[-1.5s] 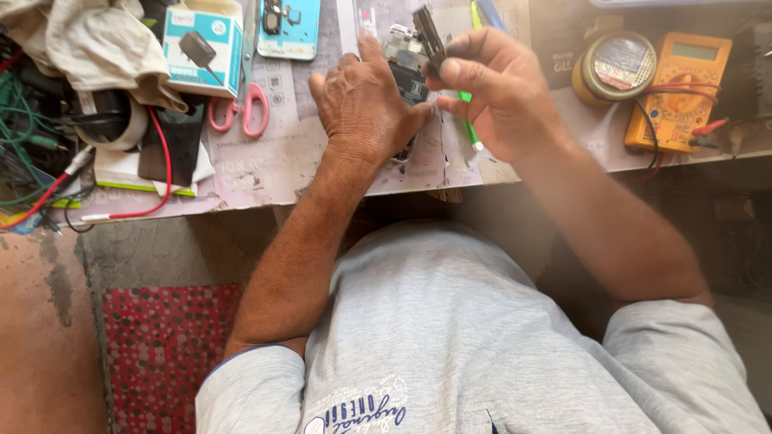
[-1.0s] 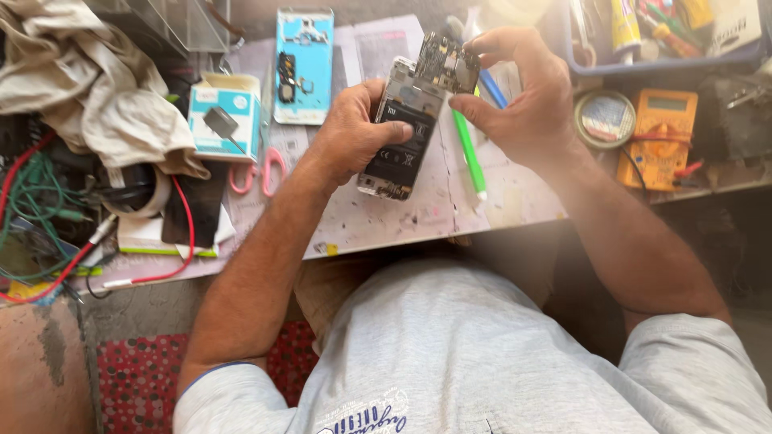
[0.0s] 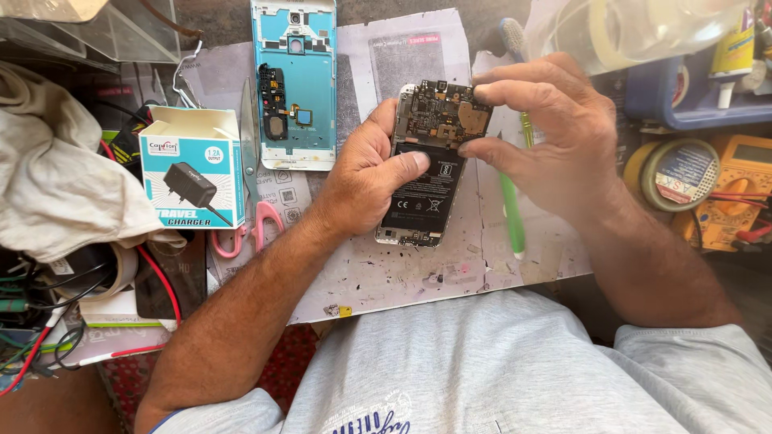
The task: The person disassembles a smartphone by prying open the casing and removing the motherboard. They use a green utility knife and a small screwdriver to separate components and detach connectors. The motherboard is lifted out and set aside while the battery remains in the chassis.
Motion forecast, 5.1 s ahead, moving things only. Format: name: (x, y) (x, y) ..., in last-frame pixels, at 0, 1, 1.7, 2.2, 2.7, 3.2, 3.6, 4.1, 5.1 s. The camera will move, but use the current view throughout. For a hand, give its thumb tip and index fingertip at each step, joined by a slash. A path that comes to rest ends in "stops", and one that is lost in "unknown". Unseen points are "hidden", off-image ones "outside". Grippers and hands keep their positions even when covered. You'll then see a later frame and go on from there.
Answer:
phone motherboard: (449, 115) (449, 100) (437, 111) (436, 110) (431, 116) (427, 116) (424, 120) stops
left hand: (424, 161)/(438, 120) (422, 159)/(430, 113) (422, 160)/(429, 116) (423, 159)/(428, 111) (423, 156)/(426, 115) (426, 142)/(413, 100) (453, 148)/(391, 78) (459, 161)/(403, 75) (451, 168)/(422, 74)
right hand: (458, 148)/(488, 96) (458, 139)/(489, 82) (458, 155)/(476, 90) (459, 147)/(477, 88) (467, 157)/(473, 101) (472, 172)/(465, 85) (460, 174)/(449, 113) (451, 188)/(441, 120) (458, 196)/(445, 117)

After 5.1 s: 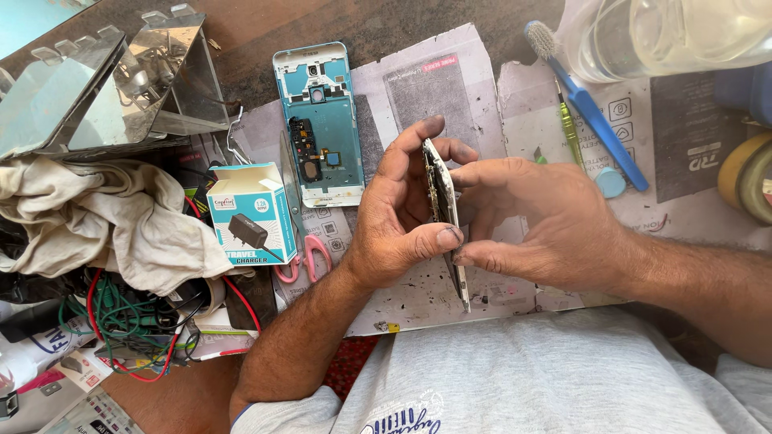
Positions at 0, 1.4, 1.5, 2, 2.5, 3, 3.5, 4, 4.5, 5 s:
phone motherboard: (435, 183) (438, 180) (440, 175) (432, 181) (427, 186) (435, 188) (432, 192) (408, 181) (385, 179) (372, 176)
left hand: (451, 239)/(437, 120) (447, 228)/(421, 121) (450, 224)/(420, 121) (460, 235)/(417, 121) (446, 239)/(410, 128) (464, 236)/(407, 145) (467, 234)/(400, 156) (453, 212)/(380, 146) (421, 216)/(362, 134) (356, 226)/(390, 119)
right hand: (468, 255)/(453, 177) (478, 244)/(462, 181) (483, 239)/(467, 177) (470, 248)/(452, 186) (468, 258)/(455, 167) (470, 254)/(476, 130) (471, 253)/(470, 155) (469, 247)/(464, 152) (474, 244)/(471, 151) (474, 233)/(480, 160)

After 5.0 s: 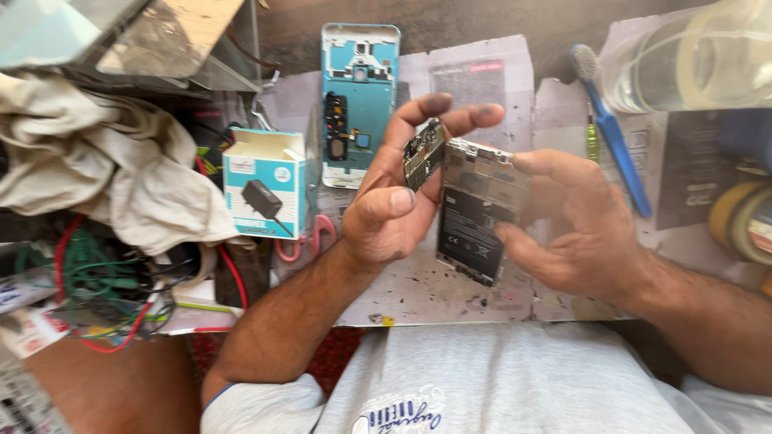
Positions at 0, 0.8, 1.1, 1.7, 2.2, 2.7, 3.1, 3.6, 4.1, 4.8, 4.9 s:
smartphone chassis with black battery: (478, 212) (488, 218) (489, 220) (490, 208) (499, 224) (498, 227) (495, 226) (487, 225) (484, 228) (478, 225) (478, 225)
phone motherboard: (423, 153) (428, 146) (429, 149) (428, 146) (438, 146) (444, 149) (442, 149) (438, 147) (434, 149) (428, 142) (416, 139)
left hand: (405, 196)/(445, 103) (383, 168)/(467, 110) (386, 172)/(466, 109) (393, 171)/(464, 109) (395, 165)/(477, 117) (401, 165)/(484, 118) (404, 164)/(483, 116) (408, 163)/(479, 113) (404, 163)/(474, 114) (399, 159)/(464, 109) (396, 158)/(451, 103)
right hand: (500, 230)/(526, 155) (515, 232)/(541, 161) (514, 229)/(541, 159) (518, 206)/(531, 139) (530, 193)/(527, 150) (531, 193)/(527, 151) (531, 191)/(527, 151) (546, 183)/(527, 144) (545, 181)/(523, 143) (534, 184)/(519, 139) (527, 186)/(518, 140)

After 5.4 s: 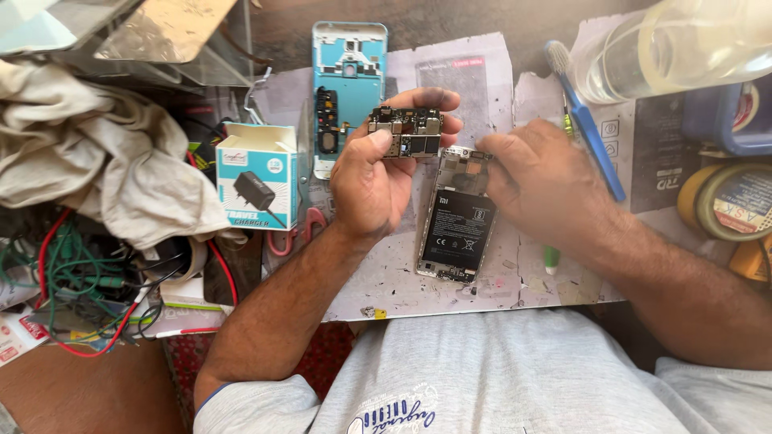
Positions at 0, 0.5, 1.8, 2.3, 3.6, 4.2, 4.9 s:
phone motherboard: (405, 131) (423, 143) (424, 145) (407, 127) (445, 139) (364, 89) hidden
left hand: (384, 140)/(436, 101) (395, 136)/(455, 102) (389, 130)/(453, 110) (374, 125)/(430, 90) (490, 174)/(401, 109) (399, 102)/(309, 22) (440, 231)/(456, 152)
right hand: (492, 169)/(485, 144) (498, 176)/(497, 161) (534, 177)/(518, 166) (521, 177)/(501, 165) (556, 139)/(533, 135) (570, 143)/(541, 142) (499, 228)/(510, 190)

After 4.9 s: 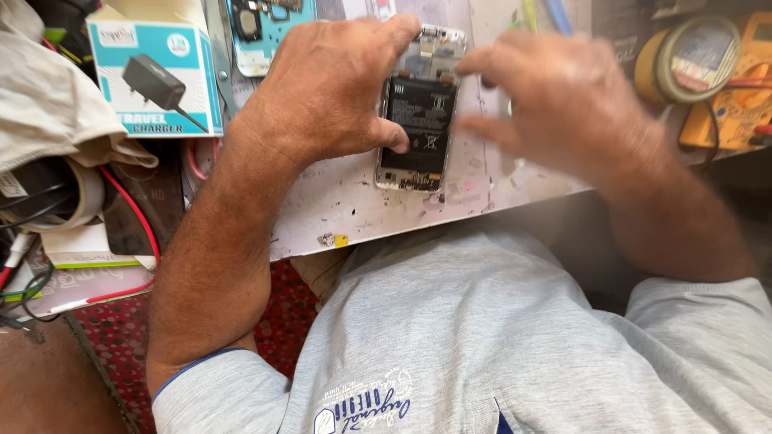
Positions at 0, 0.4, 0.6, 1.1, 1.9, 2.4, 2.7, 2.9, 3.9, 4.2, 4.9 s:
smartphone chassis with black battery: (421, 111) (422, 107) (424, 99) (425, 102) (423, 89) (421, 90) (421, 90) (421, 90) (420, 80) (426, 69) (437, 55)
left hand: (400, 139)/(407, 32) (394, 145)/(412, 30) (396, 141)/(415, 42) (397, 140)/(412, 56) (388, 150)/(408, 34) (372, 91)/(407, 13) (362, 72)/(390, 14) (359, 74)/(379, 11) (385, 87)/(370, 8) (394, 77)/outside (421, 56)/(403, 47)
right hand: (462, 121)/(471, 68) (467, 134)/(490, 100) (513, 106)/(518, 87) (525, 96)/(528, 71) (585, 51)/(595, 43) (561, 67)/(578, 63) (559, 68)/(579, 67) (553, 67)/(575, 67) (437, 130)/(450, 97) (441, 127)/(452, 101) (456, 120)/(462, 101)

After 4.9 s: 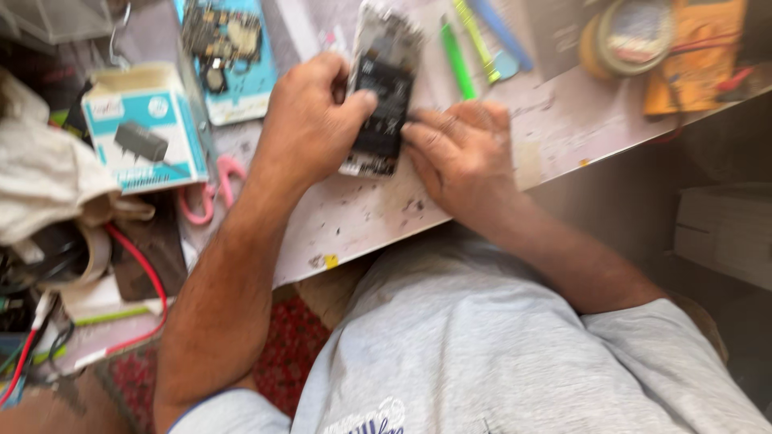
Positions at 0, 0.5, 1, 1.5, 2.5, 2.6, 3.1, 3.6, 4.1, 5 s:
smartphone chassis with black battery: (381, 92) (376, 103) (383, 116) (370, 97) (372, 99) (371, 102) (364, 88) (363, 90) (369, 80) (373, 97)
left hand: (367, 95)/(351, 89) (363, 110)/(352, 96) (374, 119)/(372, 94) (362, 101)/(353, 67) (366, 105)/(361, 69) (366, 106)/(361, 67) (360, 89)/(361, 52) (362, 86)/(359, 45) (367, 78)/(360, 45) (365, 102)/(360, 70)
right hand: (409, 147)/(410, 130) (492, 69)/(495, 50) (469, 48)/(467, 13) (444, 87)/(452, 54) (452, 76)/(459, 65) (451, 79)/(461, 67) outside outside outside (430, 144)/(410, 131)

